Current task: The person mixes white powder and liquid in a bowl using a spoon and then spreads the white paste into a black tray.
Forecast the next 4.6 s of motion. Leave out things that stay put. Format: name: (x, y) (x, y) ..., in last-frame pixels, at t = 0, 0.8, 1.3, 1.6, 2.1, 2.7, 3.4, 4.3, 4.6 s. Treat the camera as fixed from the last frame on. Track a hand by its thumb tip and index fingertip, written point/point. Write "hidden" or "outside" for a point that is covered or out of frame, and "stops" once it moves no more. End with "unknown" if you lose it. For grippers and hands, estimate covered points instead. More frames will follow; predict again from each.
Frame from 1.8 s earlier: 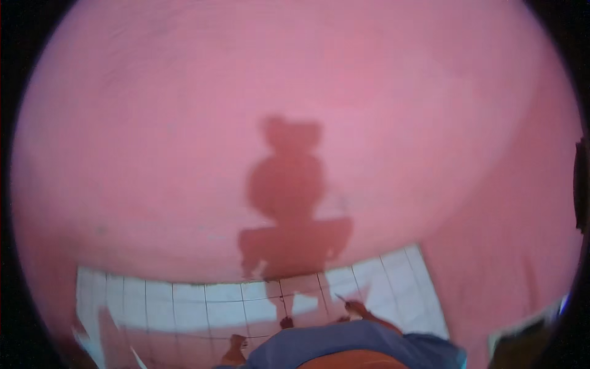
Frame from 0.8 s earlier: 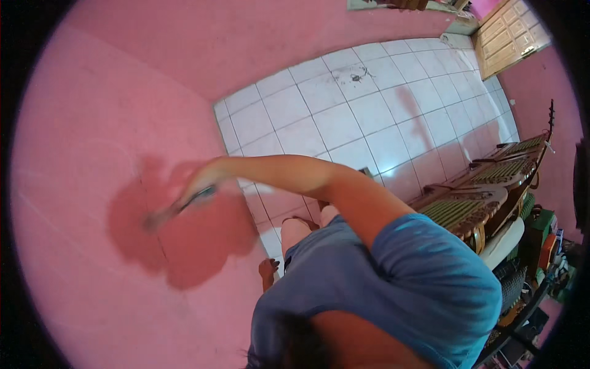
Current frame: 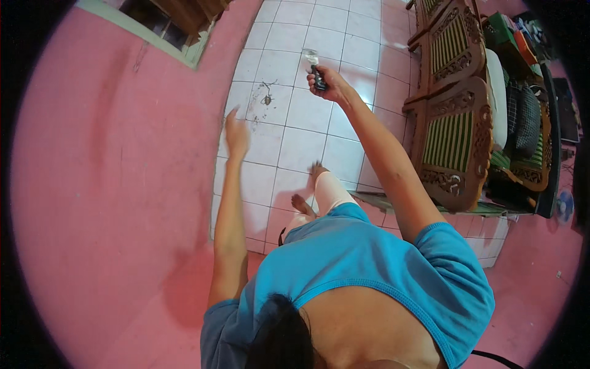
black-handled metal scraper: (314, 69) outside outside outside outside outside outside hidden hidden
left hand: (242, 120)/(238, 108) (261, 30)/(260, 41) outside outside outside outside outside outside unknown
right hand: (316, 65)/(308, 71) (311, 9)/(310, 17) outside outside outside outside outside outside outside

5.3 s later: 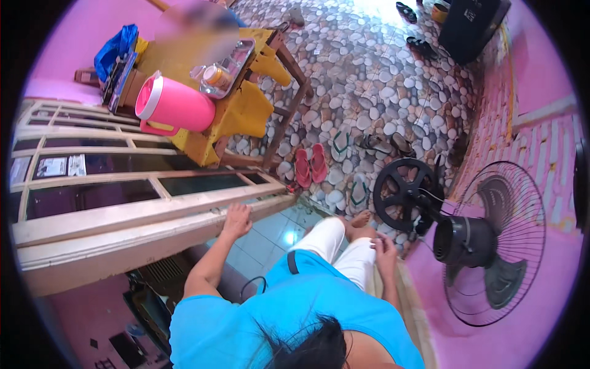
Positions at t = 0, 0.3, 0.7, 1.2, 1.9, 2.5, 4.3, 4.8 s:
left hand: (250, 222)/(248, 211) (223, 220)/(224, 204) (213, 218)/(213, 205) (221, 207)/(217, 198) (221, 190)/(217, 186) (287, 148)/(287, 155) unknown
right hand: (378, 240)/(377, 235) (389, 243)/(383, 250) (409, 254)/(405, 255) (391, 215)/(388, 216) (391, 153)/(395, 158) (346, 47)/(350, 53) unknown

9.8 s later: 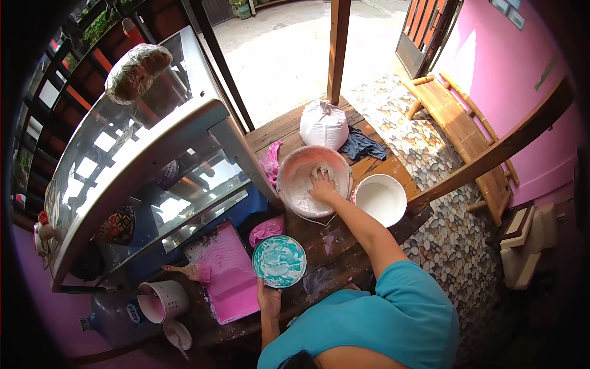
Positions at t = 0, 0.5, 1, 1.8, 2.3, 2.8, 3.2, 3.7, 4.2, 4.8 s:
round teal plastic lid: (279, 261) (285, 245) (294, 224) (311, 200) (310, 203) (307, 223) (300, 232) (308, 219) (276, 264) (197, 348)
left hand: (259, 278)/(264, 269) (262, 262)/(269, 252) (270, 240)/(276, 230) (289, 209)/(297, 201) (287, 214)/(294, 206) (281, 236)/(287, 226) (278, 244)/(283, 235) (286, 230)/(293, 221) (261, 273)/(268, 261) (211, 350)/(212, 338)
right hand: (307, 192)/(310, 175) (307, 201)/(309, 194) (315, 187)/(315, 186) (320, 193)/(308, 188) (315, 191)/(308, 186) (316, 182)/(317, 177) (319, 180)/(321, 177) (321, 204)/(310, 200) (283, 262)/(279, 258) (203, 347)/(200, 347)

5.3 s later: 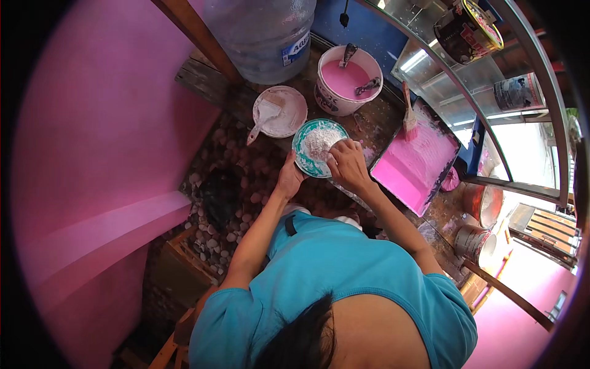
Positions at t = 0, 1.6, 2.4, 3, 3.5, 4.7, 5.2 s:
round teal plastic lid: (320, 148) (280, 141) (282, 146) (271, 151) (271, 151) (287, 147) (284, 149)
paint-caked putty knife: (348, 54) (348, 54) (348, 54) (347, 51) (378, 54) (379, 119) (372, 142)
dark-handled paint stirring tool: (367, 87) (375, 76) (366, 81) stops
left hand: (293, 150)/(304, 143) (249, 150)/(262, 140) (250, 154)/(265, 144) (238, 163)/(252, 152) (241, 161)/(256, 151) (254, 155)/(268, 146) (252, 158)/(267, 148)
right hand: (333, 157)/(333, 153) (389, 75)/(385, 72) (371, 80)/(369, 80) (349, 54)/(351, 52) (392, 51)/(388, 49) (386, 145)/(386, 125) (382, 157)/(382, 141)

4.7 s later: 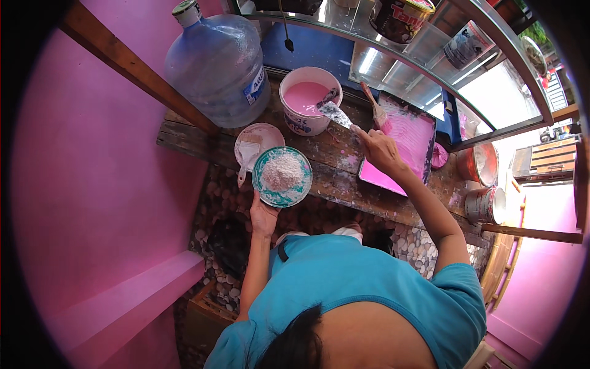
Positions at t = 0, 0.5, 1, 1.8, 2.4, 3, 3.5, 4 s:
round teal plastic lid: (282, 176) (280, 179) (278, 180) (280, 177) (282, 175) (304, 172) (425, 183) (472, 192)
paint-caked putty knife: (350, 125) (352, 147) (345, 124) (338, 134) (340, 128) (405, 180) (502, 226) (498, 208)
right hand: (364, 145)/(358, 128) (363, 155)/(358, 142) (358, 140)/(352, 127) (351, 152)/(344, 135) (351, 140)/(341, 139) (399, 192)/(391, 189) (494, 238)/(497, 234) (497, 217)/(497, 211)

